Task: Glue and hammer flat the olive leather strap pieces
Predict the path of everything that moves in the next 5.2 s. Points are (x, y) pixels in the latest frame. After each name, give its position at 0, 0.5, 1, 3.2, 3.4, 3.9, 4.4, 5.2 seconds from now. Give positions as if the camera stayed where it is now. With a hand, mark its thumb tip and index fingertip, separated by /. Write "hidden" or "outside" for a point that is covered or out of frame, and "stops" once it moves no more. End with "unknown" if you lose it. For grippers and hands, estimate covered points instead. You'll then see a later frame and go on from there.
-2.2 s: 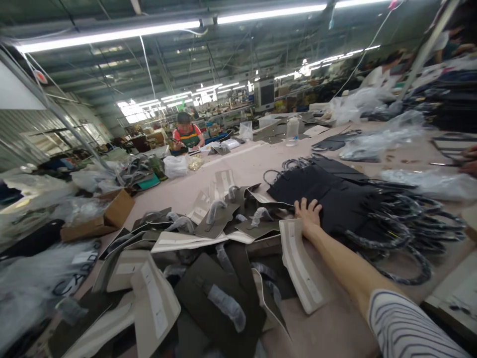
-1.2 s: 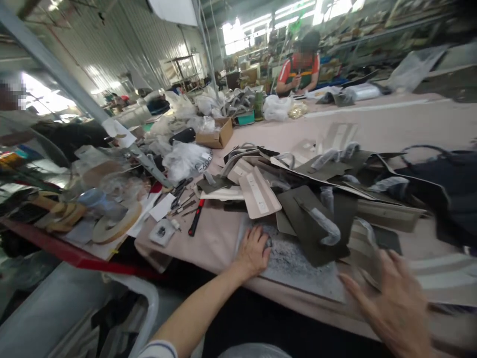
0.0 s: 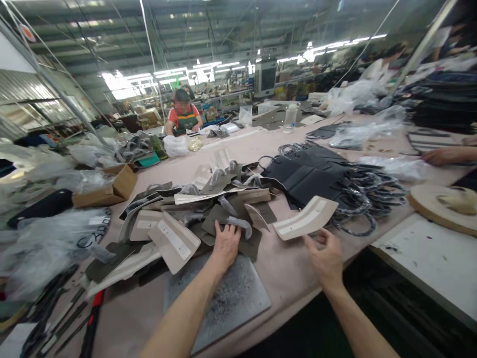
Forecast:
red and black claw hammer: (93, 318) (93, 318) (93, 318) (93, 318) (93, 318) (89, 342) (115, 313) (78, 343)
small metal punch: outside outside outside outside outside outside outside (75, 351)
olive leather piece with wrapped handle: (235, 229) (245, 234) (206, 230) (168, 240) stops
beige-backed leather piece with white strip: (174, 242) (174, 242) (167, 232) (163, 215) stops
left hand: (236, 235)/(242, 225) (249, 245)/(246, 239) (192, 238)/(197, 226) (124, 288)/(122, 283) (123, 300)/(121, 290) outside outside (88, 349)/(85, 336)

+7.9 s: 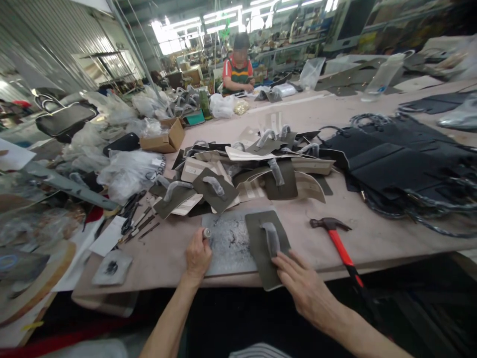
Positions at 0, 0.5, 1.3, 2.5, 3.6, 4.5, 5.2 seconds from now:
red and black claw hammer: (345, 256) (345, 256) (345, 256) (345, 264) (307, 230) (328, 244) (328, 244)
small metal punch: (206, 234) (255, 215) (254, 217) (260, 221) (261, 222) (247, 213) (253, 209)
olive leather piece with wrapped handle: (268, 247) (270, 261) (266, 252) (268, 261) (269, 261) (264, 270) (272, 254)
left hand: (205, 237)/(205, 228) (264, 216)/(257, 212) (264, 220)/(258, 217) (264, 228)/(266, 225) (264, 230)/(267, 229) (257, 215)/(253, 212) (265, 214)/(257, 207)
right hand: (294, 276)/(277, 274) (280, 305)/(272, 294) (265, 269)/(257, 251) (335, 263)/(335, 265) (307, 238)/(317, 249) (268, 257)/(264, 253) (272, 251)/(269, 239)

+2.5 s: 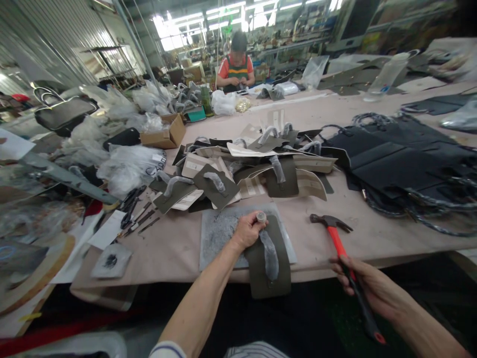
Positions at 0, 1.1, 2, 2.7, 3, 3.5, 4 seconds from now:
red and black claw hammer: (344, 261) (308, 226) (328, 242) (328, 242) (328, 242) (325, 238) (330, 250)
small metal punch: (261, 217) (262, 219) (248, 209) (254, 205) (255, 210) (258, 212) (263, 216)
olive leather piece with wrapped handle: (268, 257) (269, 257) (264, 266) (272, 250) (272, 246) (273, 251) (273, 252)
left hand: (265, 224)/(266, 222) (264, 226)/(267, 225) (258, 211)/(254, 209) (266, 210)/(258, 203) (267, 214)/(260, 209) (268, 215)/(262, 213) (266, 222)/(268, 217)
right hand: (335, 260)/(335, 263) (307, 235)/(318, 245) (268, 252)/(264, 249) (272, 247)/(270, 235) (270, 251)/(267, 240) (320, 241)/(324, 236) (321, 239)/(319, 245)

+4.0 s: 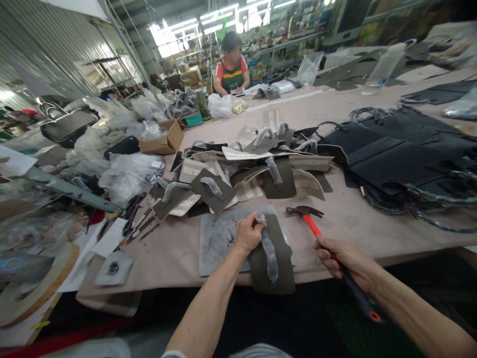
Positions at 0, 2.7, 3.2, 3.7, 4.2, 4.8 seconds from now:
red and black claw hammer: (328, 251) hidden hidden (324, 243) (318, 233) (321, 249)
small metal punch: (259, 218) (246, 216) (233, 210) (245, 210) (247, 214) (252, 216)
olive leather piece with wrapped handle: (213, 189) (209, 190) (270, 212) (263, 252) (265, 257) (266, 259)
left hand: (263, 224)/(265, 219) (253, 218)/(253, 215) (240, 210)/(235, 207) (256, 213)/(250, 210) (257, 216)/(252, 214) (257, 222)/(257, 218)
right hand: (318, 239)/(317, 245) (203, 189)/(205, 178) (265, 206)/(265, 190) (263, 254)/(260, 242) (311, 237)/(320, 229) (307, 238)/(311, 243)

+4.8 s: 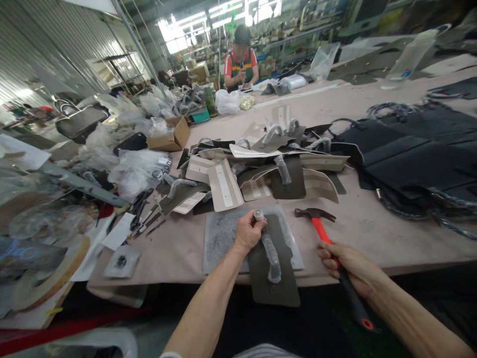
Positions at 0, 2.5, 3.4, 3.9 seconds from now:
red and black claw hammer: (332, 255) (340, 241) stops
small metal punch: (259, 216) (223, 214) (257, 213) (263, 215)
left hand: (264, 223)/(264, 219) (234, 211)/(229, 210) (268, 214)/(263, 212) (274, 218)/(268, 216)
right hand: (318, 242)/(321, 247) (287, 246)/(282, 241) (271, 246)/(269, 240) (272, 248)/(270, 240)

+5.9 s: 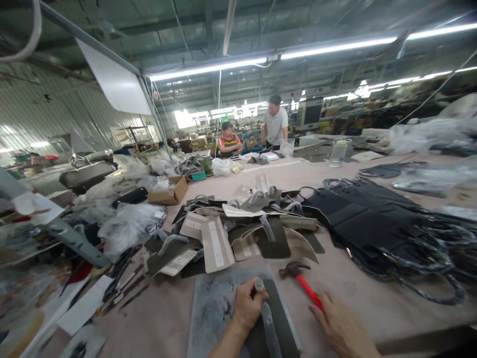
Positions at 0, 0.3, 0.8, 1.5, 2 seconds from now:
small metal punch: (259, 285) (258, 288) (236, 282) (240, 284) (233, 284)
olive leather piece with wrapped handle: (268, 323) (270, 326) (281, 290) hidden hidden
beige-backed leather piece with white strip: (217, 244) (217, 244) (217, 244) (216, 244) (251, 238)
left hand: (263, 295)/(265, 297) (265, 294)/(264, 295) (243, 283)/(244, 284) (247, 285)/(246, 284) (239, 281)/(237, 282)

